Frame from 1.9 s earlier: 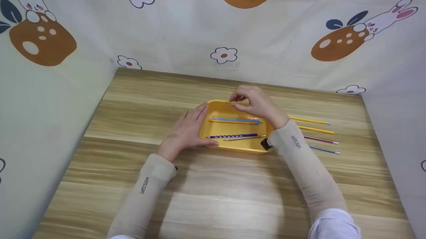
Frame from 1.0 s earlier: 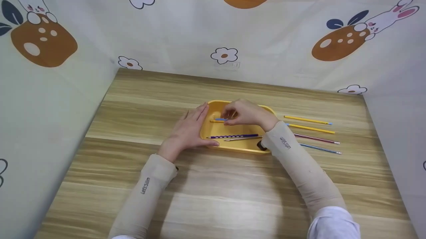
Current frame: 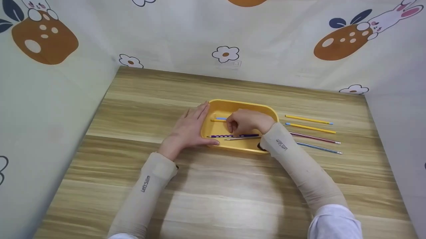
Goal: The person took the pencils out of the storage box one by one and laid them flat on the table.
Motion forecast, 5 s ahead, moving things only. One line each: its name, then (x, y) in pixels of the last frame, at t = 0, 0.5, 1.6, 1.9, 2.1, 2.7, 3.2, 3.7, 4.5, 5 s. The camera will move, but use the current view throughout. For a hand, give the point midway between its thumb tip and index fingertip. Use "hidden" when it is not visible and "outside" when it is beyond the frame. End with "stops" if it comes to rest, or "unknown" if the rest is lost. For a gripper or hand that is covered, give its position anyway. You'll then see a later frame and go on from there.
purple pencil with white dots: (234, 136) (234, 134) (235, 122) (237, 118) (240, 115) (258, 105) (277, 100) (291, 101) (301, 104) (302, 107)
right hand: (231, 136) (233, 135) (233, 125) (235, 121) (238, 118) (257, 109) (276, 104) (289, 106) (298, 108) (300, 110)

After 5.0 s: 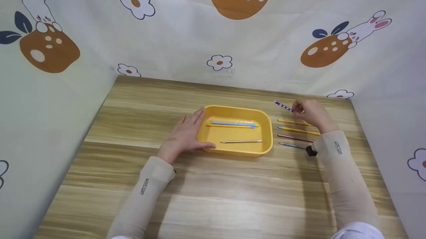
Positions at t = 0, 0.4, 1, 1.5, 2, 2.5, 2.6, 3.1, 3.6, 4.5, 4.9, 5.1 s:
right hand: (291, 114) (291, 115) (292, 116) (292, 117) (294, 116) (295, 117) (295, 116) (296, 117) (295, 115) (282, 109) (276, 108) (273, 108)

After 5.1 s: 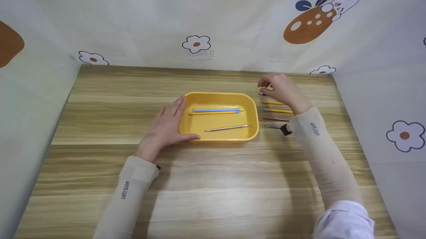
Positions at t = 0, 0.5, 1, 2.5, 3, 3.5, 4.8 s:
right hand: (257, 91) (245, 91) (234, 92) (207, 106) (207, 113) (209, 115) (212, 116)

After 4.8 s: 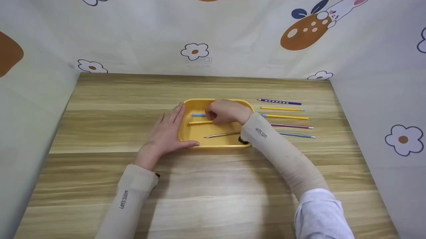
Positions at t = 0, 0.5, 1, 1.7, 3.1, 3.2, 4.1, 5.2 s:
yellow pencil with blue cap: (213, 122) (213, 118) (216, 114) (229, 107) (278, 121) (280, 123) (287, 134) (290, 141)
right hand: (211, 122) (210, 118) (212, 115) (223, 108) (272, 123) (274, 125) (282, 135) (286, 142)

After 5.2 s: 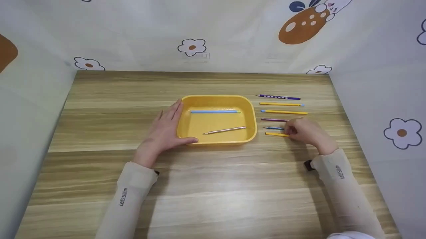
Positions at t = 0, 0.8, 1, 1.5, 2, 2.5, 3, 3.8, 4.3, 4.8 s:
right hand: (285, 137) (278, 127) (272, 120) (252, 112) (234, 109) (218, 107) (211, 111) (216, 113) (213, 117) (210, 115)

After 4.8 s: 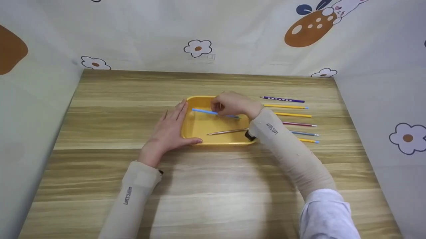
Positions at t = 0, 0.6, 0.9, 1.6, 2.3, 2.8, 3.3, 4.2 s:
light blue pencil: (216, 114) (222, 103) (229, 95) (253, 84) (274, 84) (280, 91) (281, 95) (281, 95)
right hand: (214, 116) (221, 105) (228, 98) (251, 87) (271, 86) (278, 92) stops

